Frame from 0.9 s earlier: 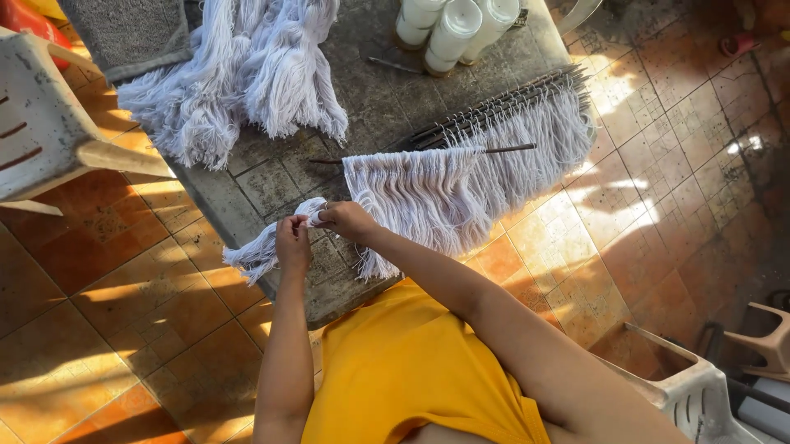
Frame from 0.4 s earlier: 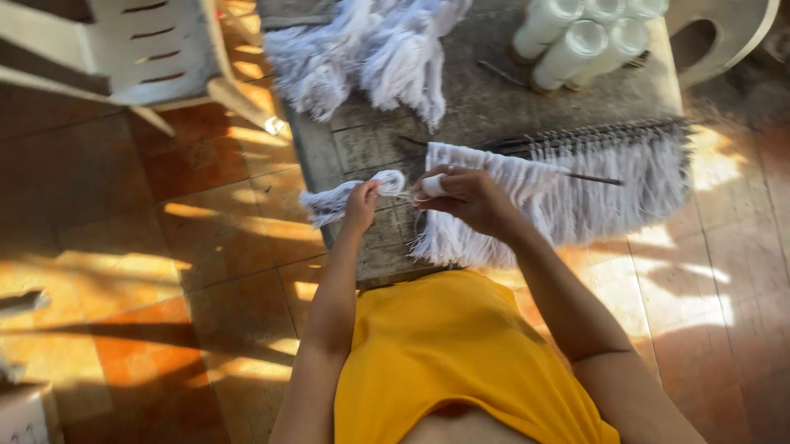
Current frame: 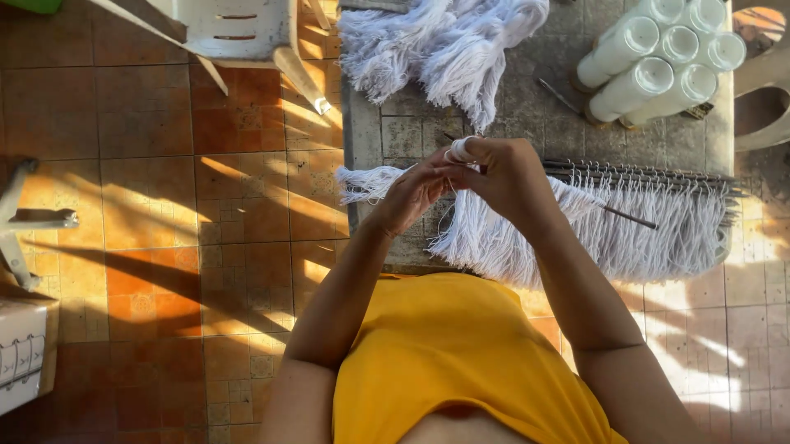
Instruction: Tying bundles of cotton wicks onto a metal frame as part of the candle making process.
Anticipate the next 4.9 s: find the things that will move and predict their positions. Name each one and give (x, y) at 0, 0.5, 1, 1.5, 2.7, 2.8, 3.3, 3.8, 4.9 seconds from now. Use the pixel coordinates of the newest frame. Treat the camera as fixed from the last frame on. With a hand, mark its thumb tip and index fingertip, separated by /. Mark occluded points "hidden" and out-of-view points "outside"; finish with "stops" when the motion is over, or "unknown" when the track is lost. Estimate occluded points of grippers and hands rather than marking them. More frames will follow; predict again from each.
small looped bundle of white cotton wicks: (378, 184) (378, 184) (380, 183) (396, 175) stops
thin bunch of white cotton wicks: (462, 150) (429, 202) (469, 239) (439, 241) (490, 192) (493, 193) (499, 190) (504, 187) (588, 156)
left hand: (441, 174)/(468, 143) (409, 197)/(447, 206) (420, 166)/(431, 186) (436, 203)/(434, 202) (444, 236)/(450, 235) (465, 231)/(454, 190) (456, 214)/(460, 210) (446, 229)/(454, 231) (374, 194)/(385, 184)
right hand: (445, 170)/(455, 161) (418, 195)/(427, 199) (480, 211)/(479, 220) (443, 197)/(434, 200) (479, 180)/(472, 189) (463, 187)/(460, 194) (460, 188)/(456, 188) (473, 181)/(470, 184) (593, 134)/(583, 141)

